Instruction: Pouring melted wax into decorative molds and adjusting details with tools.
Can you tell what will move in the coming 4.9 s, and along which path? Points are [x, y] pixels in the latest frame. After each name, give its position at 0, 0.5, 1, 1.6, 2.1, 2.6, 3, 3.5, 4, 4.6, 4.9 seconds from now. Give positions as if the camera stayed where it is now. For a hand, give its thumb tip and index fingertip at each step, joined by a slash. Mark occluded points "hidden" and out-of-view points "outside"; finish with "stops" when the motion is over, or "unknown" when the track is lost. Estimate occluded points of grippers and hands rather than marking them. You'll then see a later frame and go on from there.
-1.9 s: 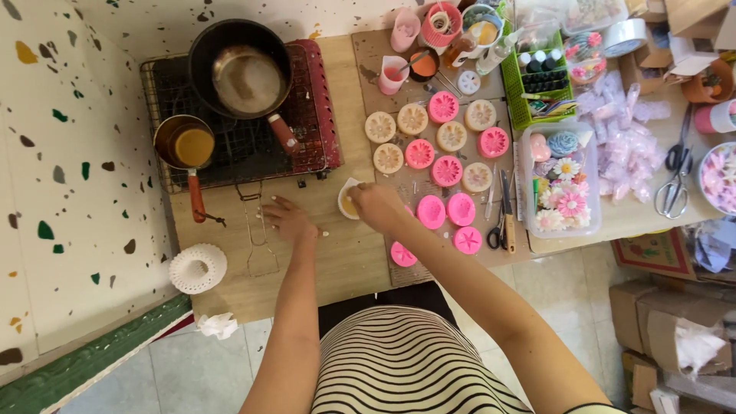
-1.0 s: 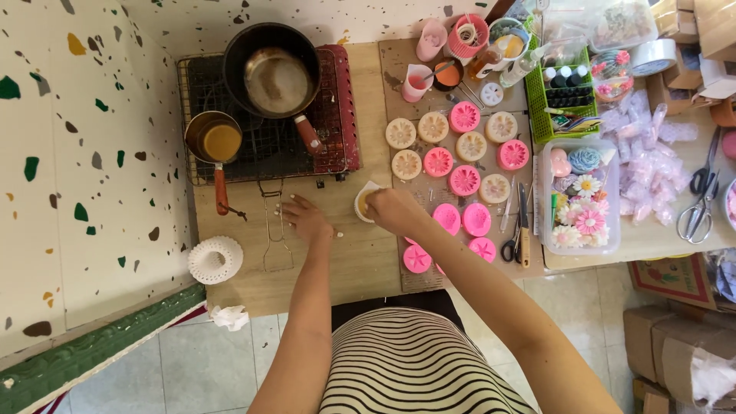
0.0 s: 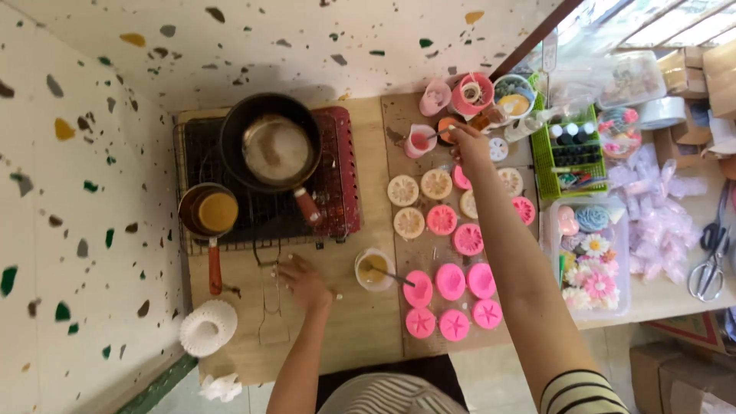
thin metal stirring spoon: [438, 133] [424, 135] [423, 136] [422, 136] [420, 140] [420, 138] [418, 143] [418, 136] [421, 132] [411, 140] [413, 135]
left hand: [337, 291]/[289, 255] [336, 295]/[289, 257] [332, 295]/[290, 257] [333, 296]/[289, 257] [333, 293]/[289, 255] [337, 297]/[289, 256] [318, 280]/[288, 256] [337, 295]/[288, 255] [336, 296]/[287, 255] [319, 286]/[282, 255] [319, 288]/[282, 255]
right hand: [452, 128]/[450, 124] [429, 128]/[427, 125] [429, 136]/[426, 130] [426, 135]/[422, 129] [425, 142]/[426, 142] [425, 142]/[423, 139] [421, 149]/[421, 144] [417, 138]/[418, 133] [424, 131]/[421, 125] [417, 141]/[414, 138] [417, 134]/[416, 126]

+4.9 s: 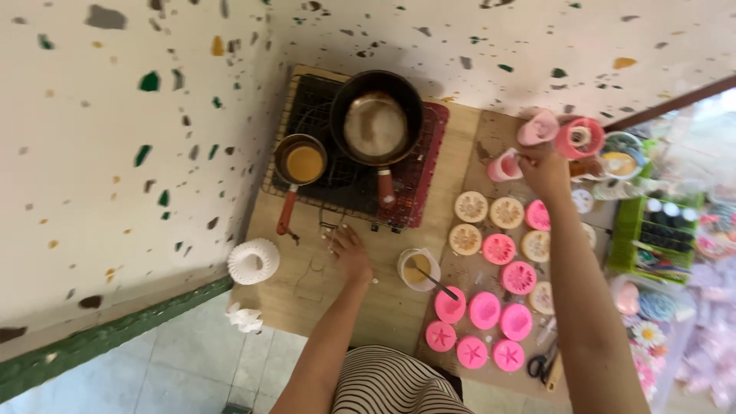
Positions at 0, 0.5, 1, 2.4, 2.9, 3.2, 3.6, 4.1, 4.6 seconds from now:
small saucepan with wooden handle: [300, 160] [300, 160] [300, 160] [323, 167] [379, 242] [374, 236] [315, 203] [287, 167] [285, 160]
left hand: [366, 269]/[344, 225] [368, 277]/[343, 227] [358, 255]/[355, 252] [293, 236]/[302, 251] [333, 299]/[328, 309] [327, 294]/[330, 313] [285, 267]/[294, 284] [277, 215]/[286, 228] [269, 200]/[281, 215]
right hand: [521, 159]/[521, 150] [526, 167]/[527, 151] [569, 218]/[562, 222] [526, 322]/[522, 318] [528, 330]/[524, 326] [525, 325]/[521, 321] [525, 306]/[524, 300] [573, 190]/[575, 185] [540, 144]/[555, 145]

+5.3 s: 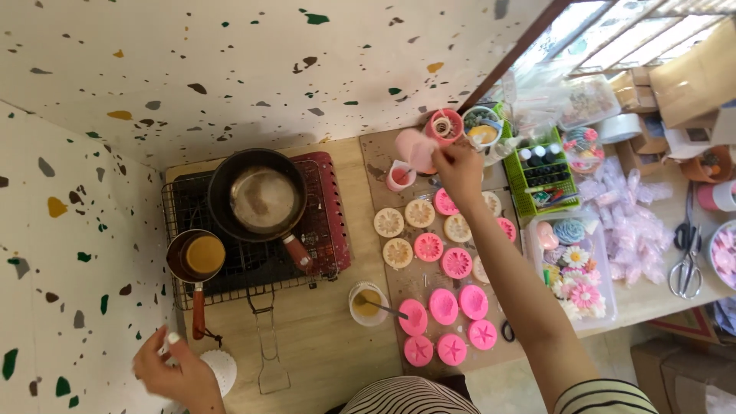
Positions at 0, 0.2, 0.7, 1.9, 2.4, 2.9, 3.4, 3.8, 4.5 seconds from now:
pink silicone cup with wax scraps: [416, 149] [417, 231] [460, 398] outside outside outside outside [569, 397] [547, 385]
left hand: [176, 340]/[173, 329] [230, 358]/[221, 339] [417, 343]/[444, 354] [556, 394]/outside outside outside outside [417, 371]/[420, 348] outside/[577, 404]
right hand: [436, 151]/[439, 153] [446, 229]/[445, 231] outside/[489, 401] outside outside outside unknown

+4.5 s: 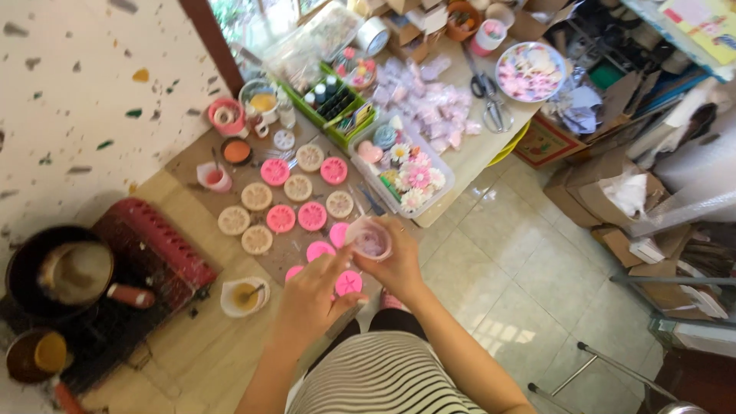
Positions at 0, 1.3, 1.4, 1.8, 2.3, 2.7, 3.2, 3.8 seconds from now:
pink silicone cup with wax scraps: [369, 239] [483, 156] [480, 153] [490, 141] stops
small round pink basket: [227, 116] [227, 116] [227, 116] [227, 116] [227, 116] [227, 116] [227, 116] [241, 95]
left hand: [369, 300]/[348, 238] [357, 220]/[324, 223] [359, 218]/[326, 221] [414, 180]/[367, 182] [413, 165]/[387, 150] [424, 155]/[404, 135] [403, 148]/[429, 138] [246, 105]/[217, 98]
right hand: [353, 254]/[370, 219] [480, 159]/[492, 139] [479, 157]/[490, 138] [477, 140]/[482, 123] [432, 168]/[409, 164] [406, 166]/[390, 160] [428, 170]/[410, 156] [505, 157]/[529, 126]

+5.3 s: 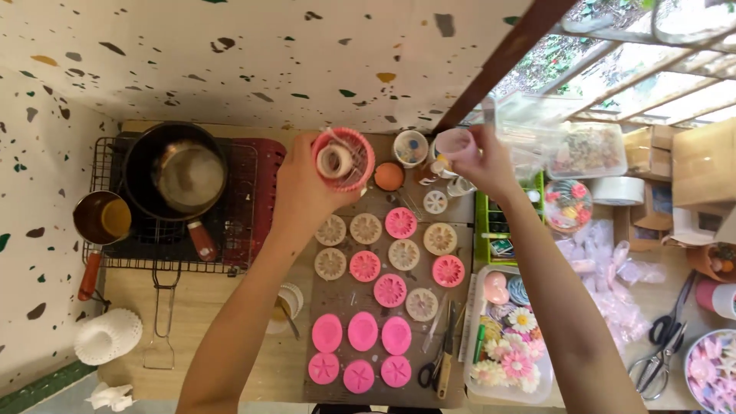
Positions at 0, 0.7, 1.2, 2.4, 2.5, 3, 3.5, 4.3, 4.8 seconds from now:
small round pink basket: [343, 160] [292, 164] [290, 164] [407, 138] [407, 141] [405, 142] [410, 144] outside hidden
pale pink silicone pouring cup: [457, 146] [411, 142] [410, 134] [527, 243] [535, 253] [541, 271] [565, 312] outside outside
left hand: [363, 188]/[327, 139] [316, 196]/[285, 150] [315, 195]/[283, 152] [409, 164]/[396, 119] [406, 163]/[391, 123] [403, 165]/[390, 125] [407, 158]/[394, 125] outside outside
right hand: [456, 163]/[470, 132] [421, 156]/[421, 132] [414, 146]/[421, 120] [569, 234]/[515, 206] [575, 242]/[525, 214] [580, 267]/[535, 224] [602, 282]/[559, 277] outside outside

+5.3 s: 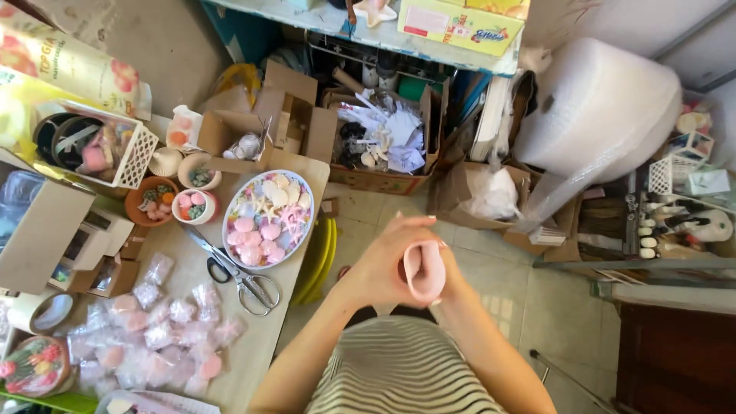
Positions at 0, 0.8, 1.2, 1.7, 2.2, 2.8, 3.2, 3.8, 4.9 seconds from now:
pale pink silicone pouring cup: [423, 270] [468, 136] [502, 115] [515, 104] [456, 74] hidden hidden [511, 22] [477, 69]
left hand: [436, 299]/[440, 243] [496, 134]/[487, 101] [519, 122]/[516, 67] [550, 94]/[534, 52] [491, 72]/[442, 35] [424, 133]/[403, 125] [429, 126]/[416, 122] [532, 23]/outside [489, 71]/[459, 43]
right hand: [421, 239]/[409, 233] [460, 117]/[447, 123] [486, 97]/[472, 106] [492, 89]/[476, 93] [475, 66]/[458, 71] [469, 131]/[459, 126] [468, 126]/[464, 119] [488, 52]/[476, 46] [490, 52]/[468, 61]

